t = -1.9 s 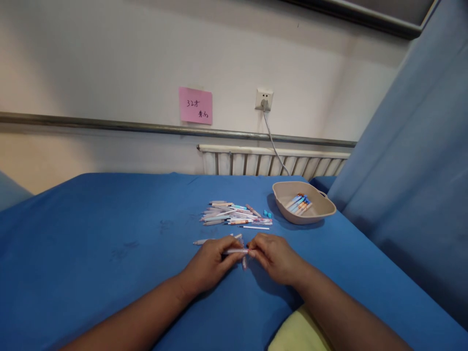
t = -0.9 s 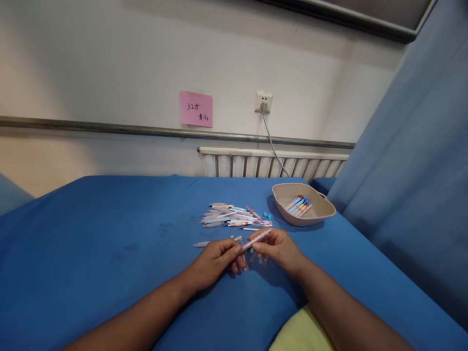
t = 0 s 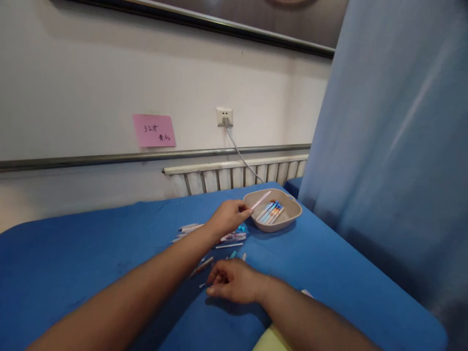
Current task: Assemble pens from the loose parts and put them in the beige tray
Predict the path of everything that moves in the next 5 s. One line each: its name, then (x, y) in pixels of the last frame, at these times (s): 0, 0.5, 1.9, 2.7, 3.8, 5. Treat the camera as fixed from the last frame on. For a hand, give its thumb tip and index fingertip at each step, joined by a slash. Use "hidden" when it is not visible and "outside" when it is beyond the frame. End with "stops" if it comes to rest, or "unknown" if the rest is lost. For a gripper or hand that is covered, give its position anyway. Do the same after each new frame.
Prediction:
pink pen: (257, 204) (269, 207) hidden hidden hidden hidden
white pen refill: (229, 246) hidden (228, 253) (232, 253) (214, 265) (226, 255)
left hand: (252, 210)/(249, 215) (268, 207)/(265, 203) (173, 266)/(177, 263) (181, 271)/(186, 269) (180, 273)/(186, 262) (171, 267)/(174, 260)
right hand: (205, 296)/(209, 287) (211, 291)/(206, 286) (244, 255)/(239, 252) (247, 252)/(247, 254) (231, 266)/(230, 272) (237, 241)/(240, 246)

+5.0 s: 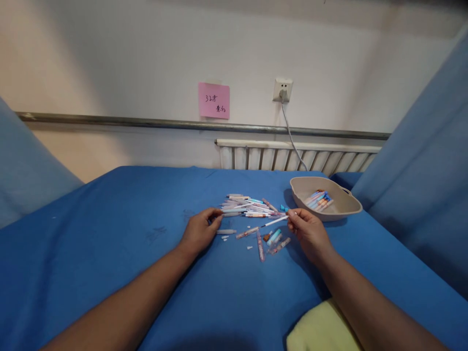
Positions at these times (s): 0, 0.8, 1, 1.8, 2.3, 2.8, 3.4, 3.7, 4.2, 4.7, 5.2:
white pen refill: (275, 221) (274, 225) (274, 224) (268, 229) (255, 228) (244, 221) (255, 229) (259, 231) hidden hidden hidden
grey pen grip section: (227, 232) (229, 227) (237, 235) (246, 241) (245, 236) (238, 229) (247, 236) (247, 238) (248, 241) (246, 243) (244, 245)
pink patterned pen barrel: (260, 247) (260, 247) (260, 247) (260, 247) (260, 247) (264, 256) (280, 220) (283, 221) (270, 231) (269, 236) (267, 240)
left hand: (222, 218)/(223, 214) (231, 230)/(235, 229) (242, 235)/(243, 239) (250, 246)/(252, 246) (249, 236)/(252, 238) (242, 227)/(245, 230) (251, 237)/(250, 240) (254, 240)/(253, 241) (254, 244)/(255, 243) stops
right hand: (289, 211)/(288, 218) (287, 212)/(287, 219) (289, 212)/(288, 218) (281, 218)/(277, 221) (269, 238)/(259, 225) (266, 262)/(262, 263) (285, 216)/(283, 218) (284, 217)/(282, 219) (269, 231)/(272, 232) (269, 237)/(271, 236) (267, 243)/(265, 241)

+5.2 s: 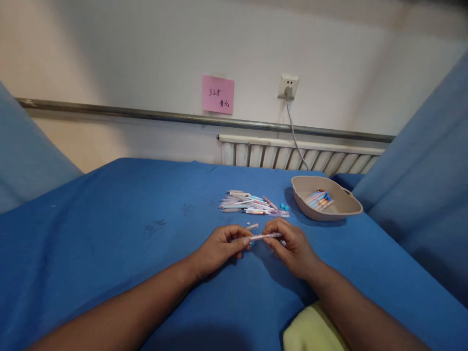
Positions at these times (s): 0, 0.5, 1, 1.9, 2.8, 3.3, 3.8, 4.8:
grey pen grip section: (244, 240) (245, 241) (244, 238) (241, 239) (271, 215) hidden hidden hidden
pink patterned pen barrel: (267, 236) (267, 239) (265, 236) (271, 236) (302, 200) (323, 198) hidden hidden
orange pen barrel: hidden (254, 209) (254, 209) (254, 209) (254, 209) (254, 209) (254, 209) (257, 221)
left hand: (253, 241)/(254, 242) (253, 243)/(256, 243) (253, 242)/(255, 244) (254, 243)/(258, 241) (253, 246)/(255, 224) (251, 239)/(254, 237) (245, 233)/(249, 234) (229, 218)/(234, 213)
right hand: (266, 239)/(264, 238) (264, 242)/(265, 243) (260, 239)/(264, 243) (262, 233)/(265, 241) (290, 200)/(287, 212) (320, 194)/(322, 195) (315, 189)/(318, 188) (275, 223)/(270, 221)

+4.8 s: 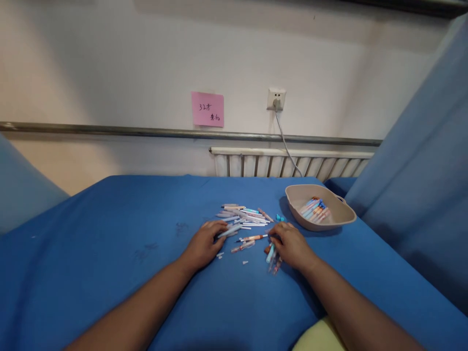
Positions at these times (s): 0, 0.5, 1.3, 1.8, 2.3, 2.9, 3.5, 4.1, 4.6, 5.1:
light blue pen grip section: (230, 231) (237, 240) (234, 234) hidden hidden (242, 245) (242, 245) (240, 245) (240, 239) (241, 240)
orange pen barrel: (254, 238) (255, 241) (249, 245) (246, 251) (239, 246) (248, 267) stops
white pen refill: (242, 240) (240, 243) (237, 248) (255, 239) (273, 228) (267, 232) (260, 229) (258, 231) (264, 231) (263, 232)
left hand: (226, 237)/(231, 231) (234, 245)/(240, 240) (231, 237)/(234, 234) (246, 256)/(252, 253) (238, 247)/(242, 244) (246, 265)/(252, 260) (227, 238)/(231, 235) (232, 249)/(236, 245) (231, 243)/(237, 240) (232, 243)/(239, 242)
right hand: (273, 239)/(268, 236) (264, 245)/(257, 239) (260, 241)/(257, 244) (258, 243)/(255, 244) (288, 217)/(284, 228) (278, 220)/(278, 228) (273, 225)/(275, 229) (271, 227)/(272, 230) (277, 221)/(276, 228) (276, 222)/(274, 228)

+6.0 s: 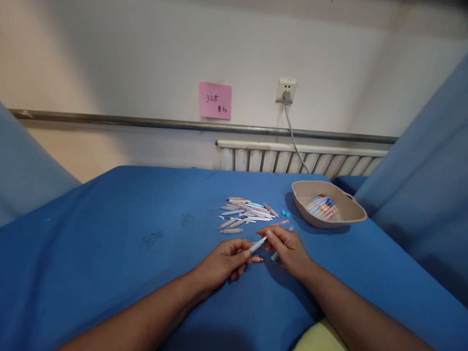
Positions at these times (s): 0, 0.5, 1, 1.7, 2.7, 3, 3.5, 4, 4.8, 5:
light blue pen grip section: (254, 249) (243, 232) (245, 236) (242, 250) (248, 256) (250, 256) (235, 231) (238, 234) (237, 244) (238, 245)
orange pen barrel: (255, 259) (255, 259) (255, 259) (255, 259) (255, 259) (255, 259) (255, 259) (258, 248) (267, 239) (265, 240)
white pen refill: (262, 240) (249, 225) (252, 229) (258, 246) hidden hidden (244, 223) (248, 227) (254, 237) (252, 240)
pink and orange patterned pen barrel: (288, 260) (288, 260) (282, 258) (274, 244) (266, 250) (267, 251) hidden hidden hidden hidden
left hand: (257, 251)/(256, 257) (246, 235)/(246, 242) (247, 239)/(247, 242) (251, 254)/(258, 251) (257, 258)/(262, 259) (257, 258)/(260, 260) (239, 233)/(239, 233) (243, 236)/(244, 237) (244, 246)/(251, 243) (245, 248)/(252, 246)
right hand: (267, 233)/(256, 234) (277, 237)/(278, 240) (285, 260)/(285, 258) (271, 246)/(267, 249) (267, 252)/(262, 253) (268, 252)/(262, 253) (273, 240)/(271, 240) (264, 251)/(258, 250) (271, 242)/(261, 238) (272, 242)/(262, 237)

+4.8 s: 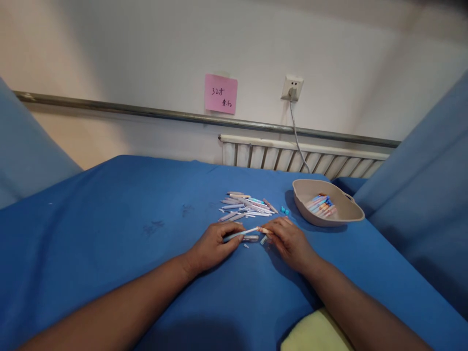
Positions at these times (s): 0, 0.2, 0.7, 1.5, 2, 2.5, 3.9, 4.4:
light blue pen grip section: (237, 235) (237, 236) (249, 242) (244, 231) (240, 239) (247, 248) stops
orange pen barrel: (266, 231) (265, 232) (267, 237) (275, 229) (270, 235) (264, 244) (267, 244) (270, 240)
left hand: (243, 238)/(250, 236) (244, 240)/(250, 239) (253, 247)/(257, 246) (248, 237)/(250, 235) (248, 241)/(254, 242) (253, 251)/(256, 248) stops
right hand: (269, 236)/(259, 232) (270, 235)/(260, 231) (265, 239)/(268, 239) (280, 219)/(279, 223) (267, 235)/(261, 236) (263, 247)/(257, 247) (261, 247)/(263, 247) (262, 243)/(265, 243)

